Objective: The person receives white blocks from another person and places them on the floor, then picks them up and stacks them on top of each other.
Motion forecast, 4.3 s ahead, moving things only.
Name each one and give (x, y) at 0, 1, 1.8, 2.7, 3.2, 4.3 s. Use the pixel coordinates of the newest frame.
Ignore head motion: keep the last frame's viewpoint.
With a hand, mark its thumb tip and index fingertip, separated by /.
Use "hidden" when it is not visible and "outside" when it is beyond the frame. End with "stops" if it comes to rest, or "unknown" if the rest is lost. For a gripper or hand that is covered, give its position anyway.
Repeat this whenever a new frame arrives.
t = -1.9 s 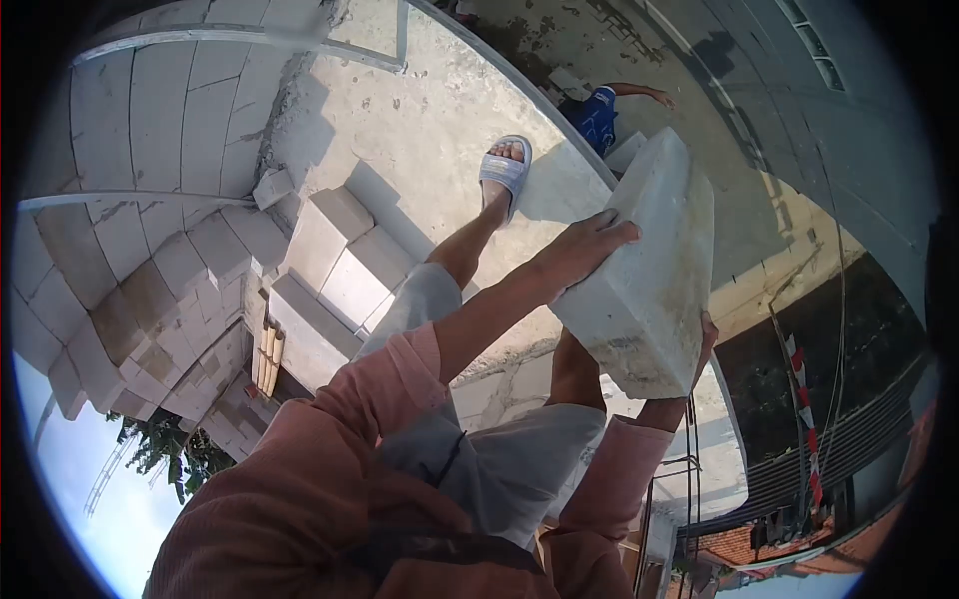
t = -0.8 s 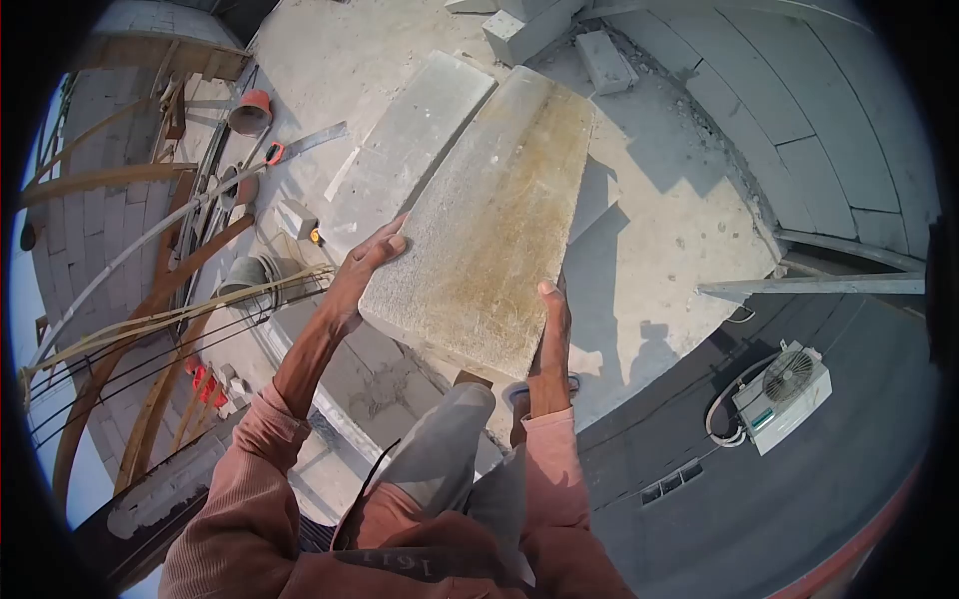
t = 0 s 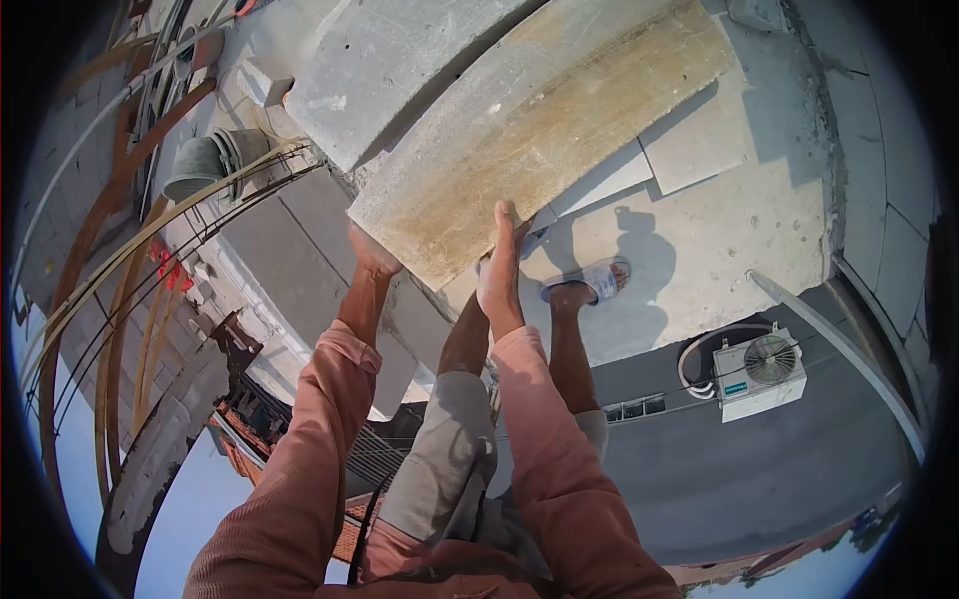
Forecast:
yellow-stained concrete block: (536, 135) (506, 91) stops
light grey concrete block: hidden hidden (580, 360) (580, 360) (563, 371) (557, 420)
left hand: (353, 203)/(390, 182) (497, 327)/(475, 301) (620, 444)/(613, 396) (612, 408)/(624, 387) (597, 383)/(606, 368) (586, 445)/(578, 424)
right hand: (508, 215)/(520, 211) (560, 357)/(552, 350) (552, 437)/(547, 424) (546, 408)/(538, 389) (551, 403)/(552, 388) (543, 448)/(547, 431)

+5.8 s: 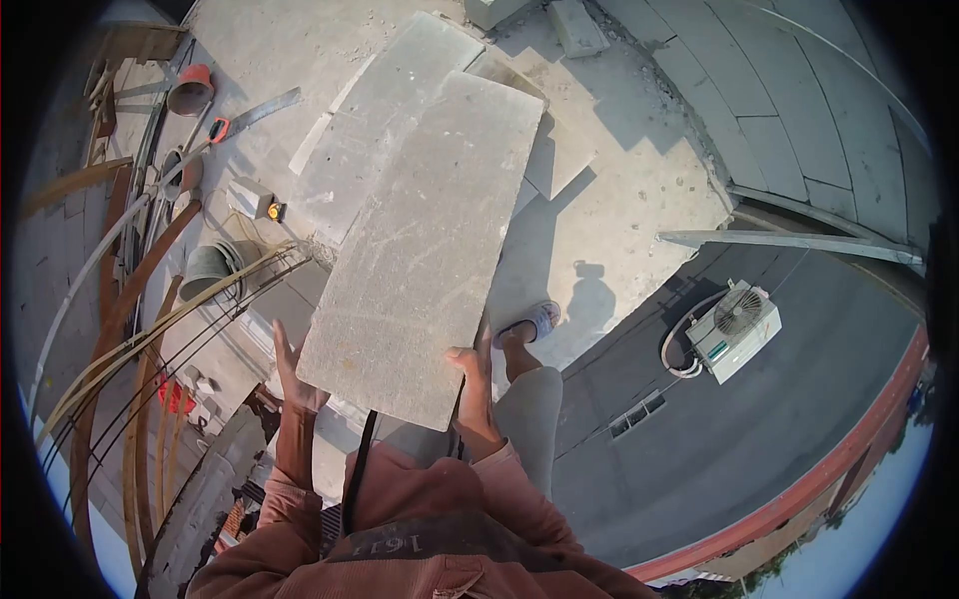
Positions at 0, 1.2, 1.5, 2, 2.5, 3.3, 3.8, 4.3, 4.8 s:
light grey concrete block: (424, 247) (487, 255) (498, 256) (503, 232) (503, 218) (498, 203) stops
left hand: (287, 331)/(333, 309) (382, 339)/(397, 326) (397, 344)/(415, 331) (402, 306)/(419, 296) (394, 305)/(412, 296) (378, 287)/(382, 295) (517, 337)/(497, 324) (570, 373)/(557, 340) (618, 400)/(616, 380)
right hand: (456, 354)/(475, 309) (600, 189)/(583, 185) (615, 187)/(598, 184) (609, 170)/(593, 166) (595, 155)/(576, 152) (603, 198)/(577, 199) (594, 372)/(577, 367) (555, 428)/(544, 418) (556, 432)/(547, 423)

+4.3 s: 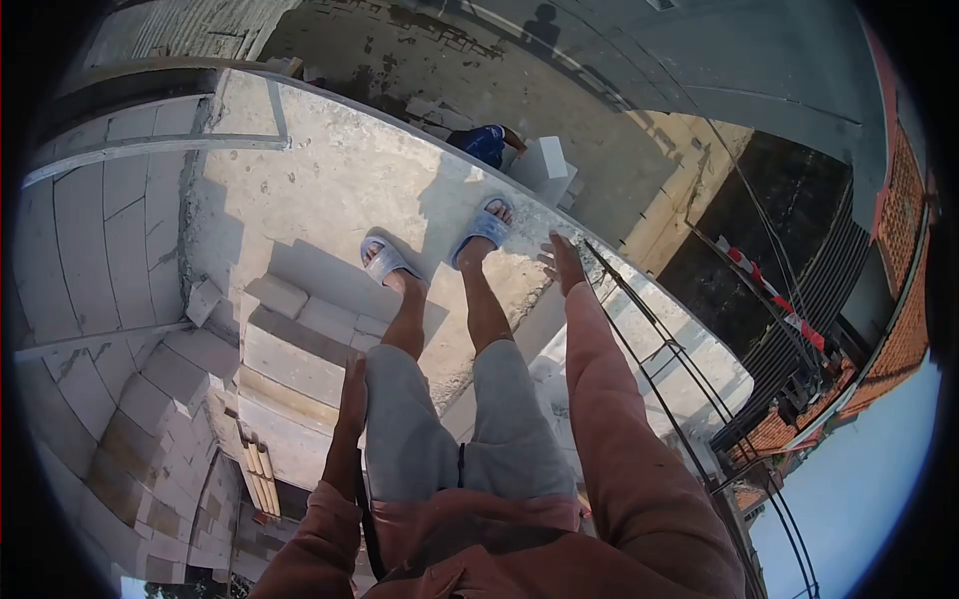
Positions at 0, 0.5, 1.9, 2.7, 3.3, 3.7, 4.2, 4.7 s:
long white concrete block: (545, 168) (545, 168) (563, 155) (524, 212) (270, 479) (268, 530) (280, 459) (281, 415)
left hand: (363, 357)/(355, 349) (486, 133)/(468, 131) (576, 124)/(565, 119) (499, 200)/(492, 205) (291, 547)/(294, 510) (304, 566)/(314, 538) (302, 480)/(307, 453) (293, 425)/(304, 391)
right hand: (551, 233)/(549, 235) (588, 195)/(582, 199) (587, 175)/(575, 165) (591, 229)/(567, 226) (324, 495)/(337, 465) (249, 529)/(252, 500) (243, 446)/(253, 429) (227, 351)/(248, 353)

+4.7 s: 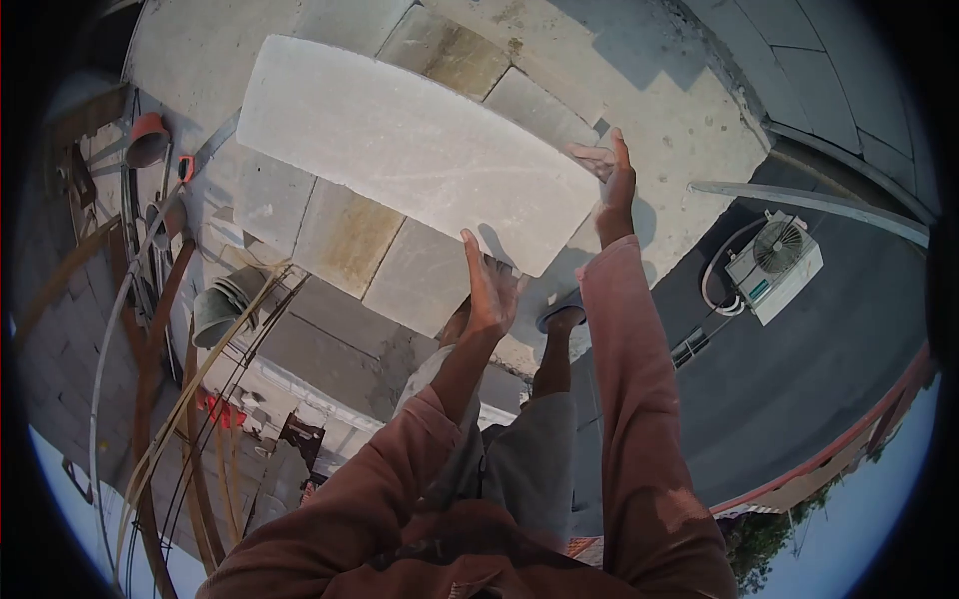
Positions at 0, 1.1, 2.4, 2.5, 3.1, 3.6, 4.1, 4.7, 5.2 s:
long white concrete block: (420, 150) (434, 103) (472, 89) stops
broken half block: hidden hidden (600, 390) (600, 390) (583, 362) (604, 385) (642, 441) (456, 350) (318, 183)
left hand: (460, 240)/(491, 231) (312, 49)/(318, 67) (648, 421)/(646, 398) (635, 427)/(635, 405) (640, 398)/(654, 365) (644, 418)/(645, 386) (614, 409)/(592, 385) (389, 336)/(384, 315) (230, 164)/(247, 161)
right hand: (618, 136)/(578, 145) (585, 167)/(575, 174) (580, 391)/(577, 403) (581, 387)/(580, 403) (575, 360)/(589, 376) (594, 388)/(611, 399) (638, 459)/(649, 459) (482, 416)/(518, 382) (338, 245)/(398, 228)

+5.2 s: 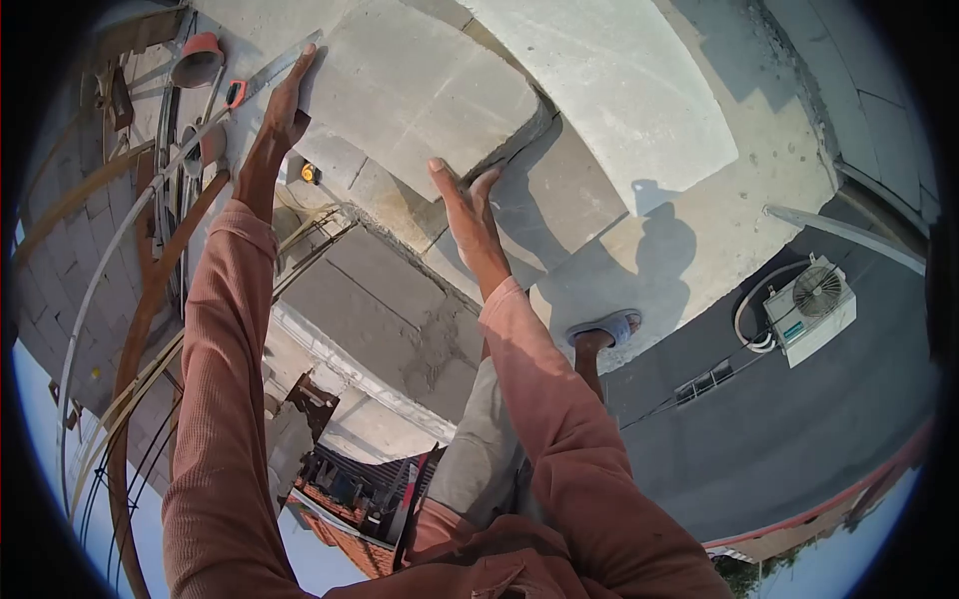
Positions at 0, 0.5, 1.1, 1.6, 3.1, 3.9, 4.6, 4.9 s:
broken half block: (420, 93) (422, 92) (393, 19) (412, 18) hidden hidden (393, 27) (393, 27)
broken half block: hidden hidden hidden hidden (599, 379) (619, 397) (676, 432) (661, 370)
left hand: (308, 55)/(325, 63) (375, 117)/(369, 117) (368, 49)/(377, 68) (384, 52)/(384, 82) (673, 328)/(687, 289) (667, 320)/(685, 280) (657, 365)/(639, 370) (610, 330)/(614, 313)
right hand: (435, 167)/(496, 174) (445, 153)/(493, 163) (610, 198)/(598, 192) (703, 215)/(670, 199) (588, 386)/(610, 390) (610, 402)/(629, 414) (680, 477)/(688, 469) (659, 437)/(692, 413)

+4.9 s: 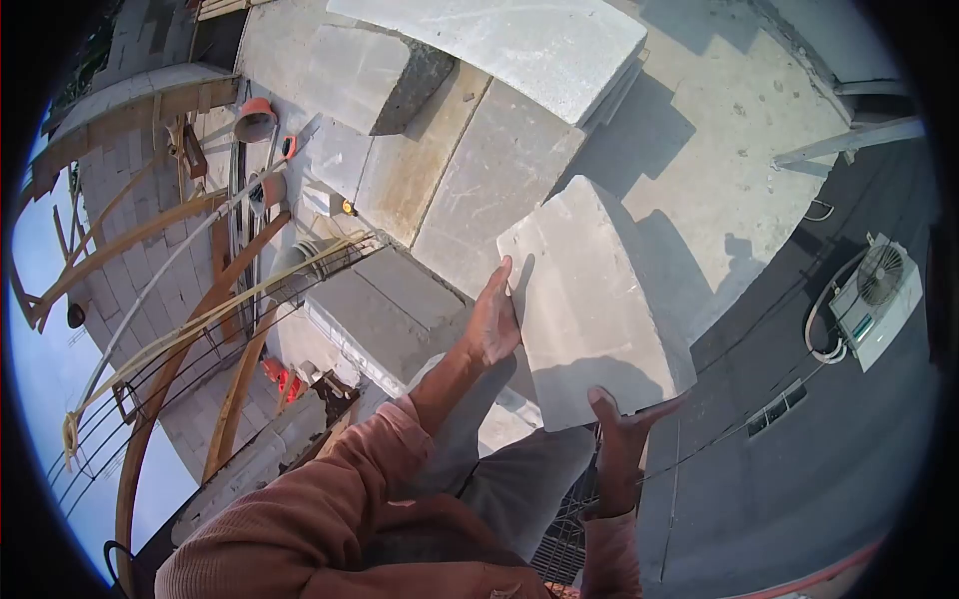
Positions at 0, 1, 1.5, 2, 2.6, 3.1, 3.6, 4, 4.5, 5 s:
broken half block: (592, 307) (454, 125) (477, 132) (549, 177) (549, 177) (549, 177) (549, 177) hidden hidden hidden
left hand: (510, 258)/(542, 258) (359, 136)/(399, 136) (455, 182)/(466, 194) (622, 385)/(606, 362) (685, 464)/(679, 431) (653, 462)/(693, 389) (647, 452)/(693, 409) (696, 425)/(709, 400) (709, 384)/(716, 360) (711, 368)/(707, 351)
right hand: (601, 394)/(670, 379) (534, 139)/(555, 148) (569, 158)/(596, 173) (642, 378)/(636, 378) (641, 415)/(631, 409) (645, 408)/(633, 401) (655, 419)/(645, 414) (653, 413)/(652, 414) (659, 417)/(648, 405) (660, 403)/(646, 387)

